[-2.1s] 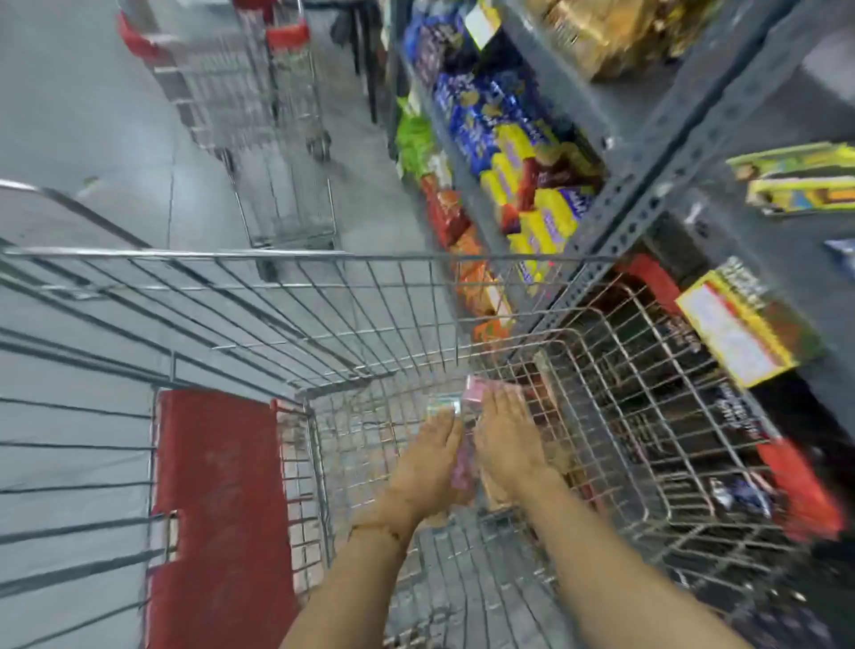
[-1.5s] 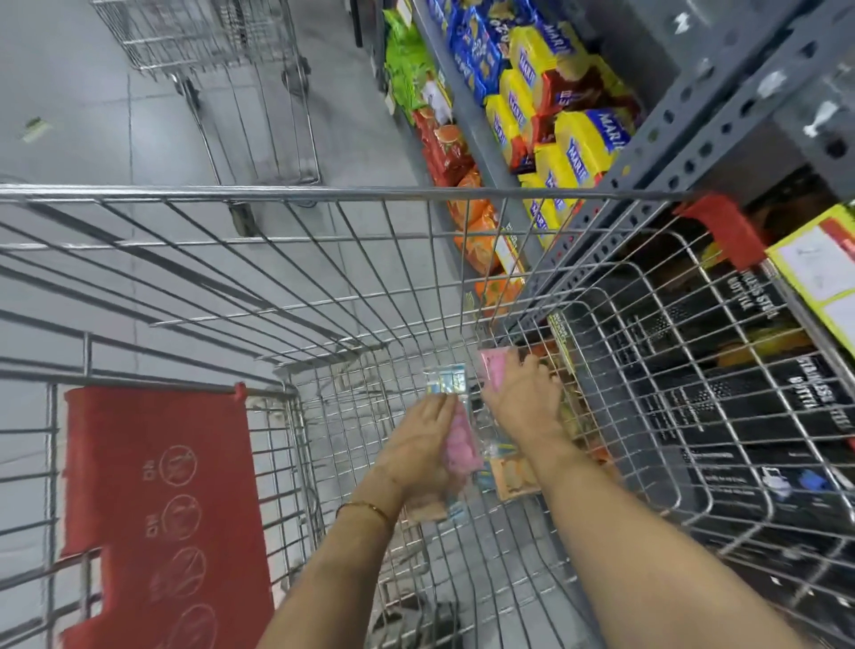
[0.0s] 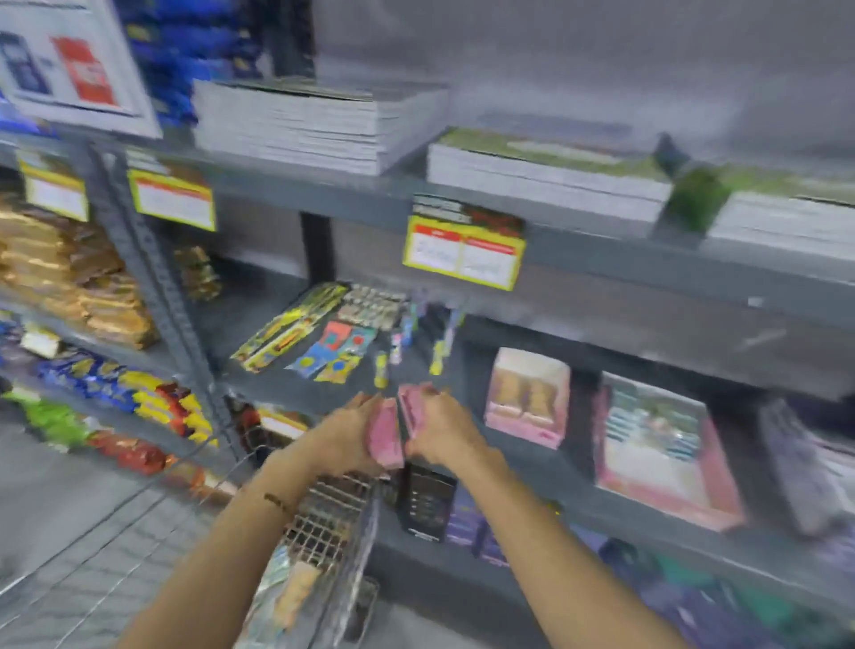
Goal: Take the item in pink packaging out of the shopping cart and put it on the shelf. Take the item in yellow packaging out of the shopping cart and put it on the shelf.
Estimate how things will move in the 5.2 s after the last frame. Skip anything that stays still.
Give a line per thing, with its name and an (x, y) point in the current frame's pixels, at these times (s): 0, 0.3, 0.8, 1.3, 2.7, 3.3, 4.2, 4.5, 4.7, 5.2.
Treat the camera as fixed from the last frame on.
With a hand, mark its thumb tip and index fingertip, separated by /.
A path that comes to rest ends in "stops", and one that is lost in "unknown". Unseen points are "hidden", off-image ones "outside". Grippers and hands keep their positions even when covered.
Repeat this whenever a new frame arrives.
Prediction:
pink packet: (385, 434) (502, 391) (508, 386) (504, 386) (504, 386) (504, 386) (504, 386) hidden hidden hidden
pink packet: (412, 408) (533, 391) (540, 389) (541, 395) (541, 395) (541, 395) (541, 395) hidden hidden hidden
yellow-orange packet: hidden hidden hidden hidden outside (229, 555) (646, 434) (568, 387) (530, 375) (511, 379)
yellow-orange packet: (297, 593) hidden hidden hidden (259, 609) (266, 527) (681, 454) (595, 398) (553, 386) (542, 384)
left hand: (393, 474)/(392, 411) (493, 427)/(509, 365) (503, 397)/(516, 360) (361, 433)/(326, 388) outside/(192, 639) (243, 583)/(204, 520) (634, 469)/(654, 409) (558, 420)/(575, 372) (520, 403)/(536, 359) (486, 403)/(482, 341)
right hand: (406, 440)/(416, 407) (509, 412)/(531, 388) (532, 404)/(541, 386) (387, 449)/(378, 415) (276, 596)/(222, 586) (277, 546)/(251, 486) (700, 497)/(679, 449) (608, 431)/(593, 378) (562, 410)/(552, 360) (535, 407)/(536, 355)

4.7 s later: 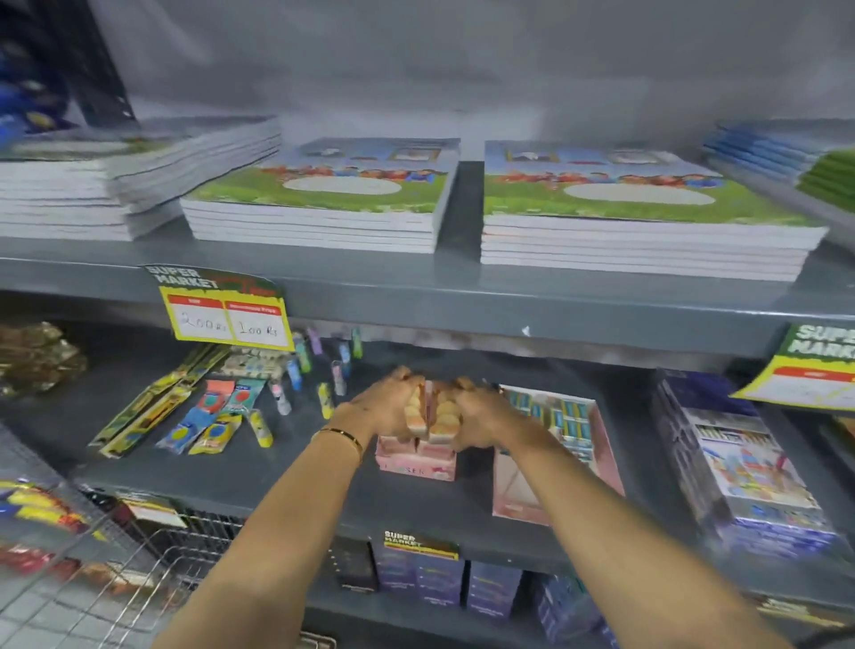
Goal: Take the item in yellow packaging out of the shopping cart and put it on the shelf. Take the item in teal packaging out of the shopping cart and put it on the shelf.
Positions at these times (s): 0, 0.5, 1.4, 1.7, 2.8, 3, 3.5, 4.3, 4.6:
teal striped pack: hidden hidden outside outside (161, 592) (237, 528) (515, 467) (530, 482) (531, 488)
teal striped pack: hidden hidden outside outside (181, 576) (271, 516) (565, 473) (565, 491) (565, 494)
left hand: (407, 443)/(423, 390) (373, 448)/(361, 381) outside outside (147, 625)/(135, 568) (218, 568)/(232, 494) (507, 494)/(526, 444) (508, 476)/(528, 458) (504, 469)/(527, 473)
right hand: (450, 442)/(439, 388) (421, 445)/(420, 386) outside outside (176, 613)/(178, 555) (255, 554)/(262, 482) (575, 500)/(559, 443) (592, 493)/(583, 480) (589, 496)/(576, 481)

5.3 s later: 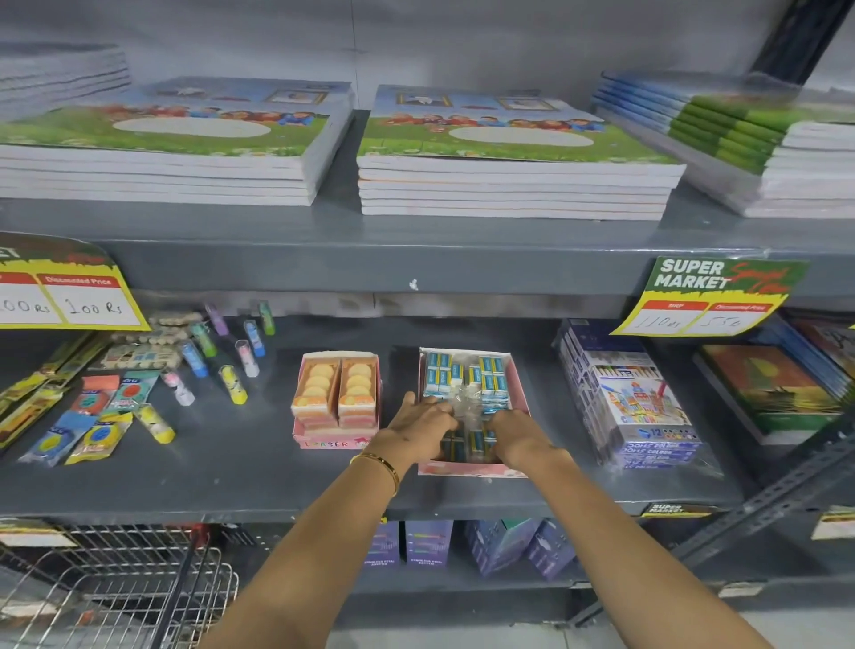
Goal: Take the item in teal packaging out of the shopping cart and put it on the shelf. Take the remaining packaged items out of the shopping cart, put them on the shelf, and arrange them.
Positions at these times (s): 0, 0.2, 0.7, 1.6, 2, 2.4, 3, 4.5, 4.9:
teal striped pack: hidden hidden hidden outside outside outside (147, 507) (446, 434) (444, 432)
teal striped pack: hidden hidden hidden outside outside outside (253, 464) (481, 433) (496, 431)
left hand: (428, 431)/(455, 420) (432, 430)/(450, 386) (39, 615)/outside outside outside outside (157, 542)/(165, 463) (417, 426)/(445, 414) (361, 388)/(352, 344)
right hand: (497, 440)/(491, 423) (493, 428)/(480, 415) (105, 575)/(64, 540) outside outside outside (256, 501)/(228, 442) (491, 435)/(482, 410) (404, 409)/(391, 379)

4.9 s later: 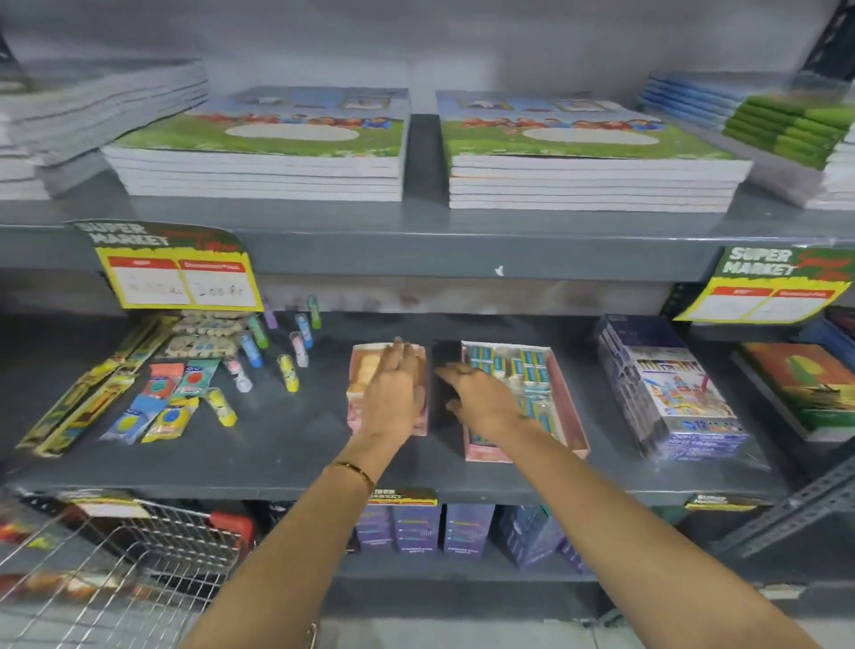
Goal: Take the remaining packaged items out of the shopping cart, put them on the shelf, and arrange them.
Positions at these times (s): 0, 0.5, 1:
left hand: (414, 376)/(406, 335) (359, 385)/(364, 382) (364, 396)/(361, 361)
right hand: (455, 397)/(441, 369) (423, 397)/(401, 385) (425, 402)/(409, 366)

